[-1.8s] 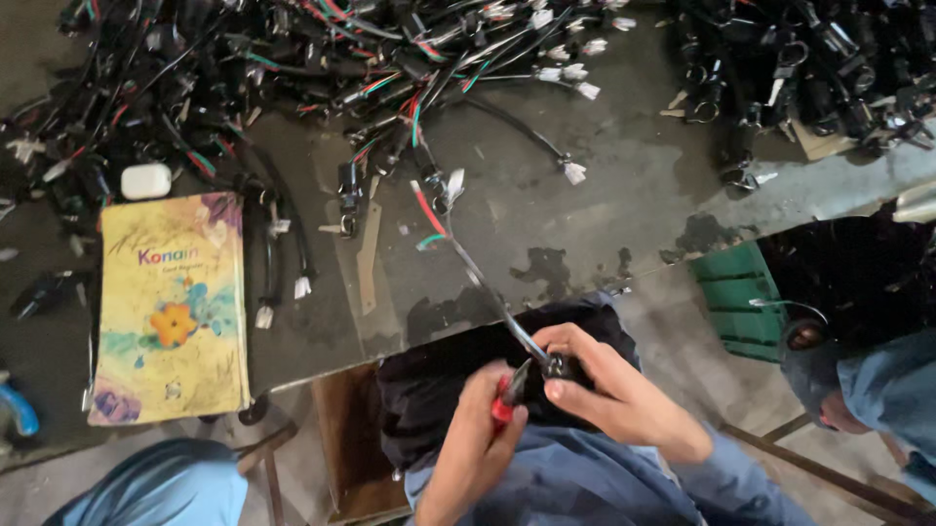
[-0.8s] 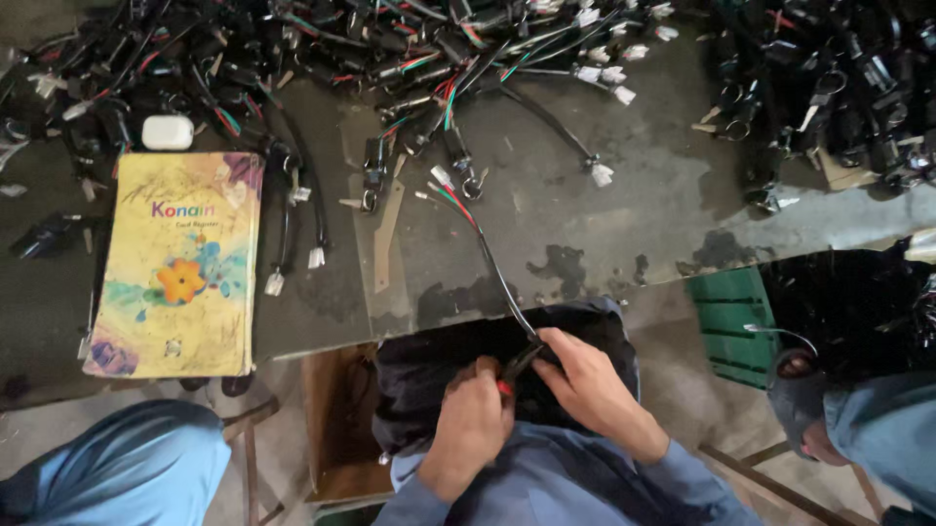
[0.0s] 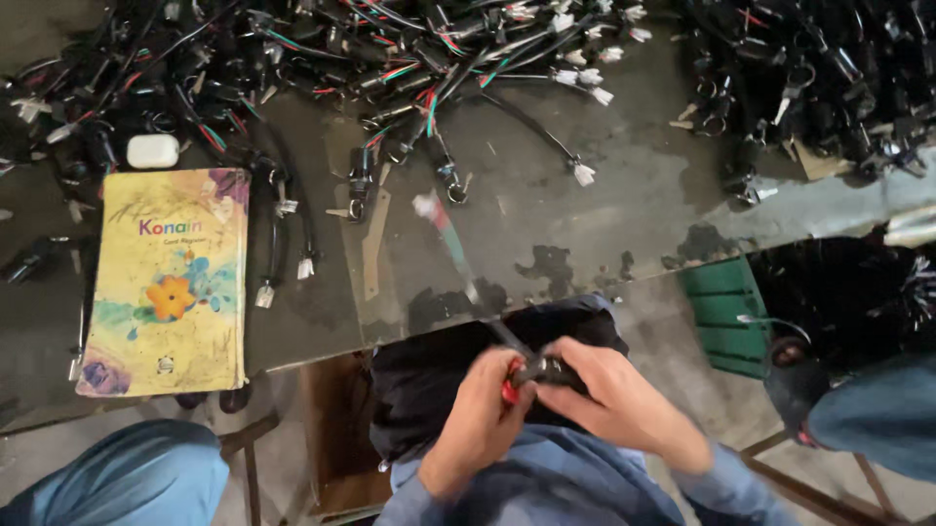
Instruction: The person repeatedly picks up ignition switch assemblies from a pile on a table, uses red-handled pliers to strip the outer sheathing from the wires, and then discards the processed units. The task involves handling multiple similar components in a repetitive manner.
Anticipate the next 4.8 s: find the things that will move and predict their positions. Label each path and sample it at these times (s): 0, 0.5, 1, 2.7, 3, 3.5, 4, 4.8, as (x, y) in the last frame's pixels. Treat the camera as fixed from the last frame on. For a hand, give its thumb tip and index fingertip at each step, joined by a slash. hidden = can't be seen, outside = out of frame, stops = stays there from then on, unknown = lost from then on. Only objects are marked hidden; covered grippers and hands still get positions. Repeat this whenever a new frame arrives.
red-handled pliers: (513, 384) (511, 393) (441, 268) (436, 284) (447, 261) (449, 269) (441, 250) (482, 216)
bunch of ignition switches: hidden hidden hidden outside outside outside outside (507, 149)
left hand: (532, 383)/(522, 353) (511, 392)/(500, 383) (469, 270)/(432, 242) (432, 294)/(405, 278) (461, 290)/(425, 258) (463, 295)/(426, 264) (451, 280)/(422, 245) (485, 242)/(468, 219)
right hand: (539, 392)/(545, 368) (524, 385)/(535, 351) (586, 252)/(609, 213) (576, 227)/(623, 159) outside outside unknown

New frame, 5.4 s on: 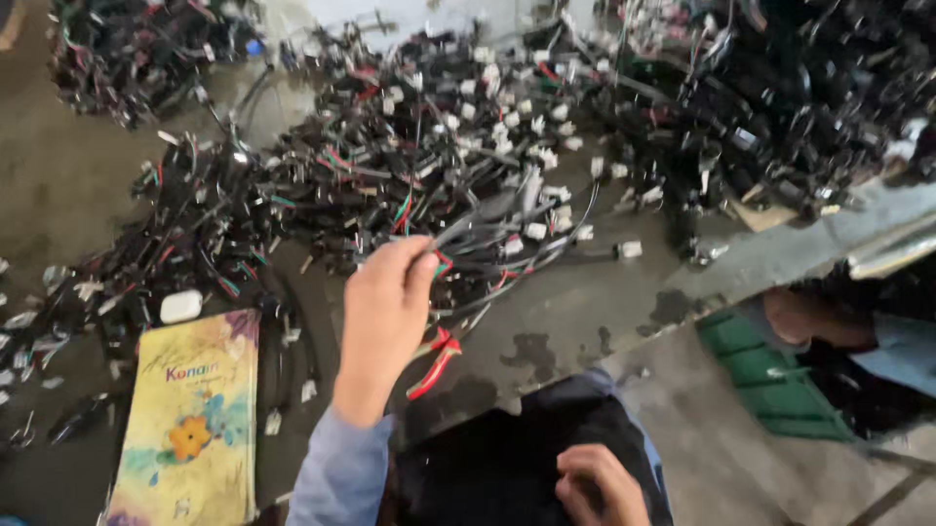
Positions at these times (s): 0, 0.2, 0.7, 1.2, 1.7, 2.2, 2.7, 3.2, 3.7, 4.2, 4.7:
red-handled pliers: (440, 351) (440, 351) (440, 351) (440, 351) (440, 351) (440, 351) (440, 351) (440, 351) (440, 351) (457, 338) (530, 469)
black ignition switch with cable: (443, 237) (513, 416) (566, 473) (463, 463) (480, 447) (484, 472) (489, 475) (484, 463) (498, 473) (548, 391) (533, 432)
left hand: (435, 265)/(436, 261) (478, 425)/(489, 425) (546, 499)/(541, 477) (442, 469)/(475, 468) (501, 456)/(492, 429) (520, 470)/(500, 446) (512, 485)/(490, 441) (529, 478)/(515, 437) (521, 502)/(525, 477) (480, 370)/(448, 338) (543, 489)/(535, 458)
right hand: (559, 484)/(565, 472) (561, 457)/(556, 433) (604, 394)/(578, 423) (520, 484)/(522, 458) (535, 477)/(530, 450) (529, 492)/(527, 451) (542, 515)/(531, 476) (530, 480)/(525, 450) (537, 495)/(535, 480) (550, 438)/(553, 409) (566, 475)/(546, 436)

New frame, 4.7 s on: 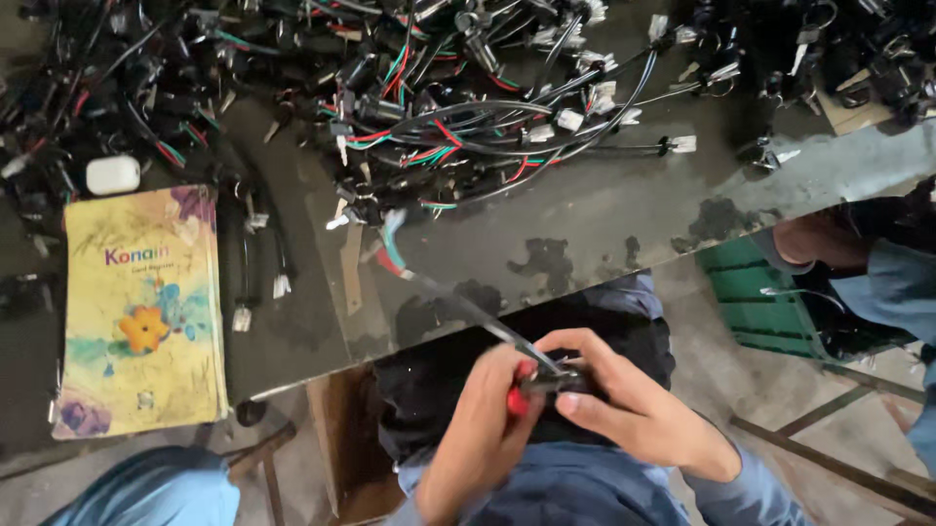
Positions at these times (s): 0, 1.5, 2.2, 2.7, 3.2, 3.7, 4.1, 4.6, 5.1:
red-handled pliers: (522, 392) (515, 401) (478, 340) (450, 225) stops
black ignition switch with cable: (526, 351) (506, 407) (805, 130) hidden hidden hidden hidden hidden hidden
black ignition switch with cable: hidden hidden hidden (410, 60) (569, 403) (561, 392) (417, 348) (458, 359) (464, 355)
left hand: (532, 405)/(526, 376) (523, 395)/(517, 371) (487, 349)/(477, 329) (388, 89)/(383, 64) (546, 415)/(545, 416) (536, 403)/(531, 400) (448, 352)/(461, 354) (481, 372)/(480, 356) (490, 367)/(484, 343)
right hand: (562, 398)/(540, 355) (554, 445)/(551, 415) (745, 243)/(817, 223) (498, 346)/(500, 336) (635, 348)/(576, 335) (630, 348)/(611, 361) (521, 409)/(524, 405) (512, 390)/(508, 376) (512, 380)/(505, 366)

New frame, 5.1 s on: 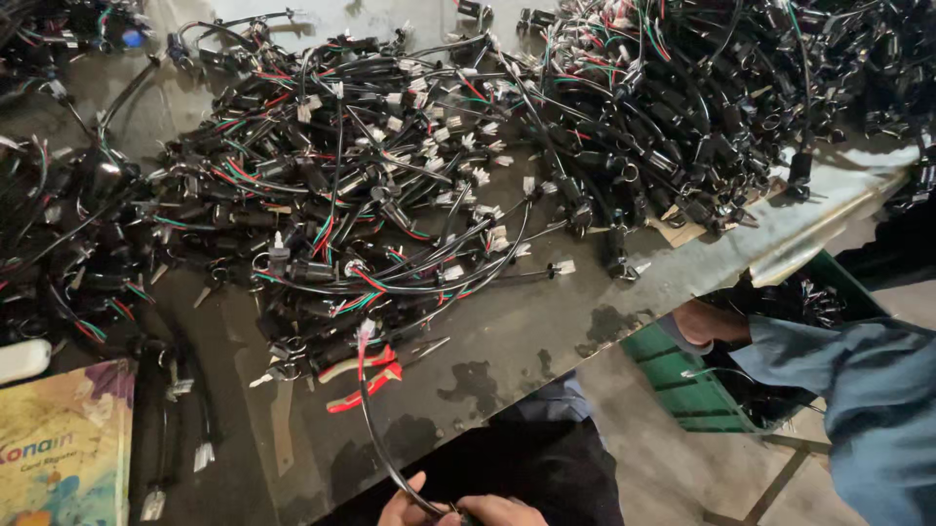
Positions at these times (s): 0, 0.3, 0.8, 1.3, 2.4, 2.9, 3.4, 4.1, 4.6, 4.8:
red-handled pliers: (383, 365) (383, 365) (383, 365) (383, 365) (456, 501) (461, 516) (460, 514) outside (394, 370) (395, 369)
black ignition switch with cable: (414, 497) (428, 488) (432, 508) (462, 497) (450, 446) (436, 463) (441, 474) (474, 464) hidden hidden
left hand: (444, 506)/(434, 480) (460, 502)/(456, 485) (472, 521)/(472, 505) (471, 522)/(457, 483) (472, 524)/(458, 505) outside/(444, 523) (471, 516)/(456, 498) outside (438, 418)/(397, 360) (431, 349)/(399, 297)
right hand: (465, 515)/(458, 500) (465, 516)/(464, 491) (475, 524)/(492, 504) outside/(492, 495) (479, 498)/(463, 449) (476, 492)/(463, 458) (471, 515)/(472, 479) (507, 498)/(501, 475) outside/(471, 519) outside

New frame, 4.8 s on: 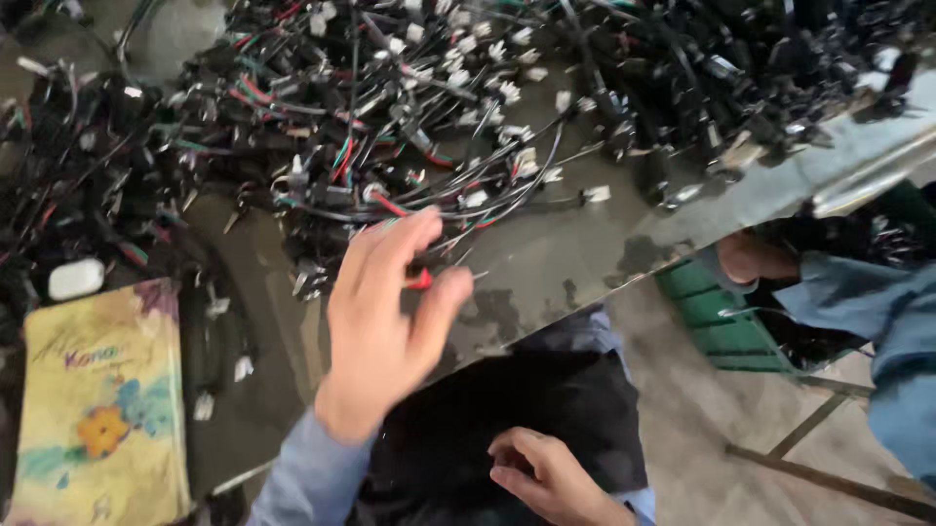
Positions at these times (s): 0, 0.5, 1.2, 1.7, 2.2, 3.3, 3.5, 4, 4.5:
red-handled pliers: (420, 281) (420, 281) (420, 281) (420, 281) (420, 281) (420, 281) (420, 281) (420, 281) (413, 314)
black ignition switch with cable: hidden (431, 197) (533, 455) (432, 429) (441, 435) (453, 442) (446, 447) (456, 453) (497, 362)
left hand: (455, 287)/(421, 233) (413, 233)/(410, 216) (516, 488)/(514, 473) (436, 447)/(461, 455) (456, 437)/(457, 419) (473, 458)/(439, 423) (481, 468)/(454, 430) (477, 486)/(480, 460) (443, 344)/(401, 302)
right hand: (497, 482)/(497, 464) (503, 476)/(500, 462) (543, 417)/(530, 432) (491, 483)/(486, 455) (497, 457)/(487, 432) (481, 469)/(478, 442) (482, 461)/(486, 435) (487, 477)/(492, 468) (506, 410)/(508, 374)

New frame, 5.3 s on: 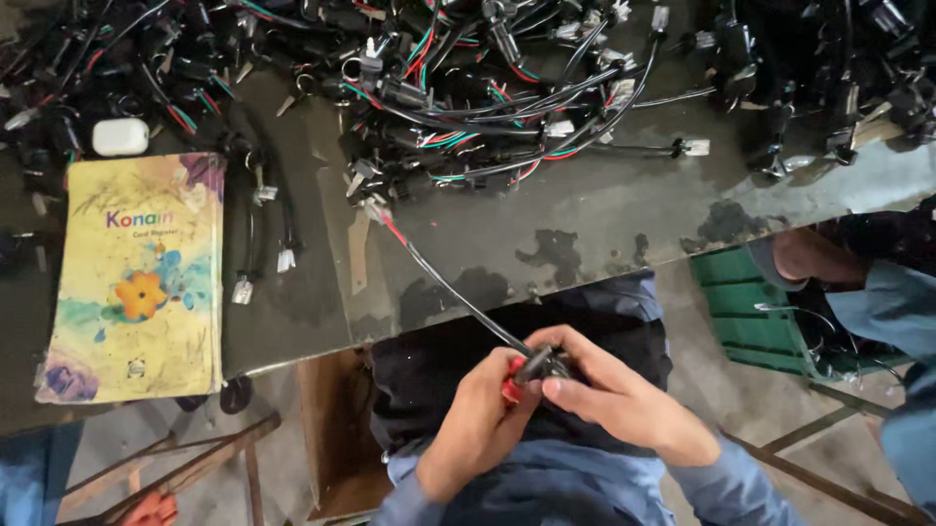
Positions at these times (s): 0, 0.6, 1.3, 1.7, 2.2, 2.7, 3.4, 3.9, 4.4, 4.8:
red-handled pliers: (521, 376) (513, 384) (514, 387) (509, 382) (492, 317) (469, 227) stops
black ignition switch with cable: (512, 340) (511, 330) (496, 395) (499, 346) hidden hidden hidden hidden hidden hidden
black ignition switch with cable: hidden hidden hidden hidden hidden (548, 328) (399, 332) (437, 376) (530, 359) (466, 352)
black ignition switch with cable: hidden hidden hidden hidden hidden (540, 252) (550, 289) (414, 111) hidden hidden
left hand: (534, 388)/(524, 371) (516, 398)/(501, 390) (524, 386)/(517, 360) (524, 392)/(506, 385) (494, 219)/(472, 172) (519, 336)/(530, 330) (414, 337)/(435, 348) (440, 388)/(465, 383) (514, 383)/(520, 372) (468, 374)/(491, 390)
right hand: (539, 382)/(527, 342) (541, 363)/(534, 333) (547, 434)/(540, 398) (521, 376)/(530, 348) (579, 314)/(623, 278) (608, 314)/(604, 275) (549, 298)/(545, 282) (454, 196)/(466, 109) (543, 310)/(529, 321) (510, 421)/(498, 377)

